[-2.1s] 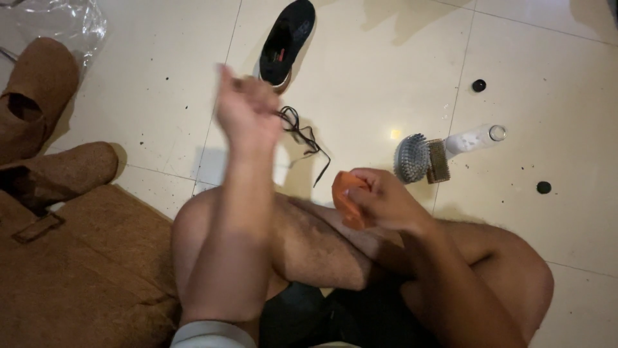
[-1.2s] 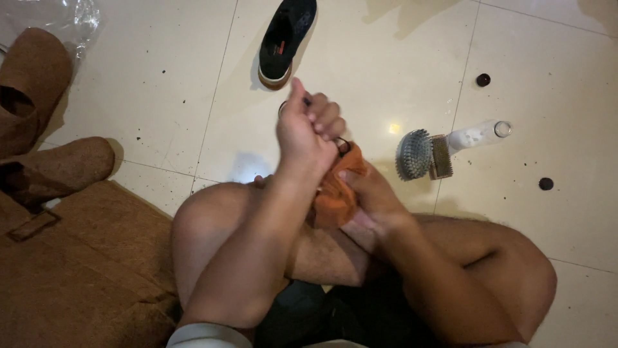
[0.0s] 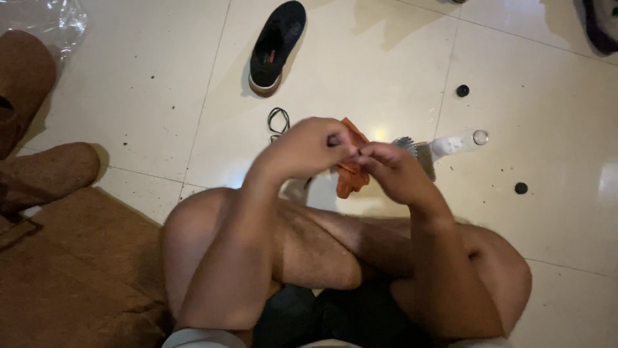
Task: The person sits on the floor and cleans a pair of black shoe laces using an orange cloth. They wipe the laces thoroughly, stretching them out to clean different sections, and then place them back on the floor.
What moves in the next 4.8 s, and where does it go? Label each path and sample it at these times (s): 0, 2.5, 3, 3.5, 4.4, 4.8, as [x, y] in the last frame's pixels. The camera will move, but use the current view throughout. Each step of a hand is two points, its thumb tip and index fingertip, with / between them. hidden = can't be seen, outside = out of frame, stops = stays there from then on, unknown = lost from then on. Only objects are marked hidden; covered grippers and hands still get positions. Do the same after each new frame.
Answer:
black shoelace: [279, 124] [414, 152] [392, 150] [389, 199] [373, 89] [306, 96]
left hand: [353, 155]/[351, 156] [190, 115]/[189, 117] [142, 127]/[126, 138] [281, 64]/[239, 86] [353, 20]/[344, 30] outside

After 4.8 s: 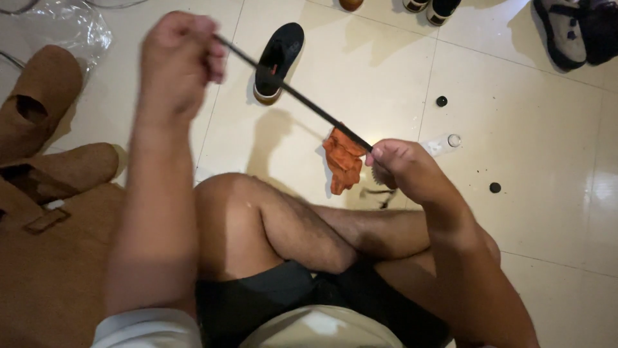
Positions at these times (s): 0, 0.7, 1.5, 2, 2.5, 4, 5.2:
black shoelace: [307, 102] [289, 150] [341, 128] [284, 133] [289, 130] [305, 130] [300, 134]
orange cloth: [343, 159] [343, 159] [344, 167] [354, 155] [365, 153] [351, 143] [398, 131]
left hand: [211, 25]/[209, 27] [186, 124]/[163, 106] [330, 122]/[335, 126] [350, 127]/[351, 128] [331, 123]/[347, 116] [364, 140]/[367, 152] [365, 133]/[369, 137]
right hand: [375, 150]/[372, 168] [371, 161]/[370, 174] [349, 138]/[359, 134] [365, 138]/[366, 143] [375, 143]/[376, 142] [365, 142]/[363, 125] [373, 122]/[375, 122]

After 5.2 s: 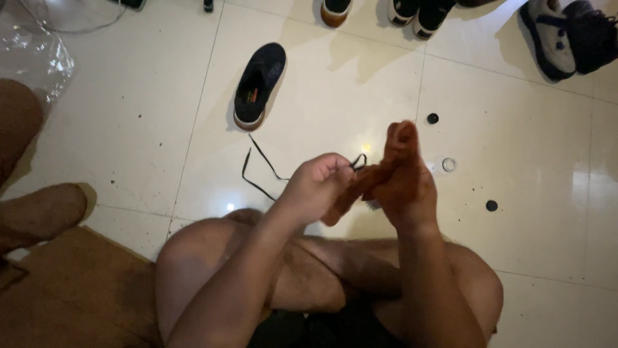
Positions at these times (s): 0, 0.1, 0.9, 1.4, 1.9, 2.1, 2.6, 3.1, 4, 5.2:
black shoelace: [280, 178] [278, 178] [271, 199] [270, 201] [271, 200] [269, 198] [268, 197] [271, 201] [276, 205] [260, 189]
orange cloth: [388, 174] [355, 183] [369, 186] [360, 196] [394, 193] [388, 190] [349, 181] [402, 175] [357, 173] [343, 165]
left hand: [352, 175]/[356, 180] [354, 176]/[359, 178] [354, 192]/[358, 203] [351, 197]/[355, 206] [359, 195]/[362, 210] [357, 191]/[360, 204] [346, 193]/[340, 210] [363, 197]/[361, 214] [357, 187]/[355, 202] [340, 169]/[340, 176]
right hand: [361, 160]/[363, 157] [350, 185]/[361, 177] [371, 171]/[364, 170] [368, 178]/[370, 172] [384, 166]/[377, 163] [389, 166]/[379, 164] [355, 185]/[358, 173] [415, 158]/[405, 161] [372, 163]/[362, 169] [347, 178]/[344, 182]

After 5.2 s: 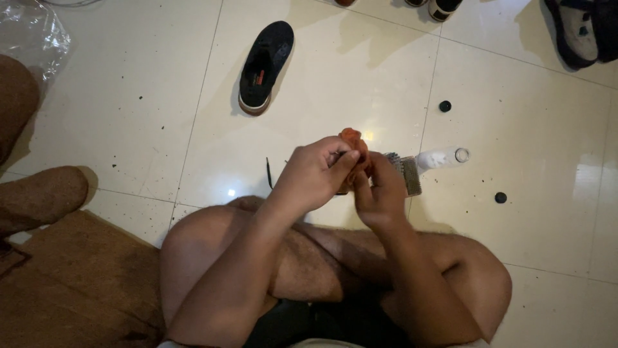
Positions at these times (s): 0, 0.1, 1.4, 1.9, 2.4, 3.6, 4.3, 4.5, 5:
black shoelace: [269, 176] [270, 176] [323, 185] [347, 153] [314, 187] [322, 182] [357, 161] [350, 157] [329, 213]
orange cloth: [355, 153] [357, 160] [368, 158] [362, 165] [355, 158] [361, 163] [341, 200] [344, 193] [376, 229]
left hand: [354, 157]/[353, 164] [356, 154]/[349, 163] [338, 143]/[329, 152] [363, 174]/[346, 151] [338, 152]/[335, 128] [335, 132]/[333, 127] [352, 160]/[359, 151] [345, 153]/[350, 144] [369, 179]/[374, 166]
right hand: [360, 166]/[356, 170] [363, 167]/[355, 173] [389, 159]/[382, 136] [367, 171]/[379, 131] [366, 198]/[358, 192] [369, 166]/[363, 140] [355, 170]/[346, 162] [353, 173]/[346, 189] [361, 199]/[355, 195]

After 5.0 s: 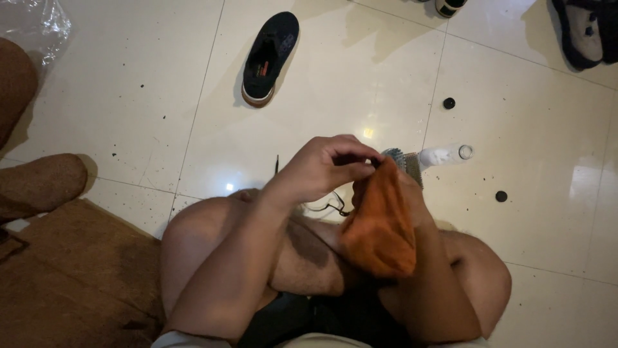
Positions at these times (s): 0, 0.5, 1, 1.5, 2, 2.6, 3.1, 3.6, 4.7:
black shoelace: [333, 205] [343, 148] [351, 124] [328, 150] [345, 143] [342, 146] [303, 160] hidden [329, 155]
orange cloth: [380, 222] [350, 214] [360, 206] [341, 219] [353, 208] [352, 207] [326, 223] [340, 212] [348, 220]
left hand: [375, 171]/[380, 158] [341, 124]/[344, 124] [366, 136]/[383, 146] [317, 100]/[332, 108] [348, 125]/[359, 131] [336, 112]/[353, 128] [290, 90]/[279, 108] [309, 103]/[313, 132] [316, 99]/[308, 117]
right hand: [364, 192]/[358, 188] [352, 191]/[343, 188] [369, 172]/[362, 176] [338, 179]/[331, 188] [350, 168]/[339, 177] [352, 159]/[340, 180] [317, 189]/[318, 206] [334, 172]/[334, 191] [341, 180]/[340, 199]

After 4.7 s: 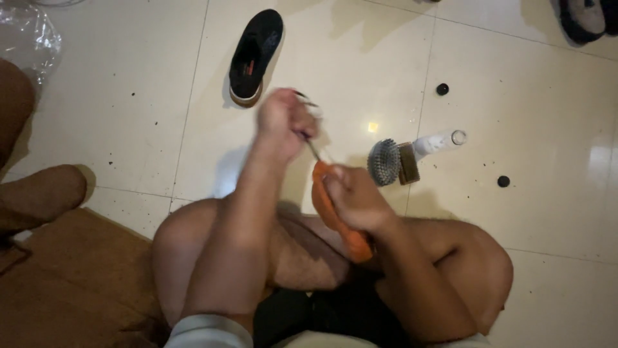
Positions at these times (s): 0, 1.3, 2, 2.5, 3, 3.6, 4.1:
black shoelace: [313, 149] [295, 154] [308, 152] [272, 139] [337, 144] [298, 144] [266, 144]
orange cloth: [334, 213] [335, 233] [348, 201] [352, 168] [361, 173] [374, 166] [355, 155]
left hand: [297, 93]/[290, 111] [249, 84]/[250, 102] [287, 110]/[269, 126] [339, 156]/[347, 155] [309, 131]/[315, 123] [302, 113]/[310, 112] [338, 135]/[345, 147]
right hand: [324, 173]/[327, 192] [320, 195]/[330, 213] [347, 182]/[346, 194] [355, 174]/[345, 168] [372, 174]/[371, 174] [397, 140]/[389, 135] [368, 153]/[356, 128]

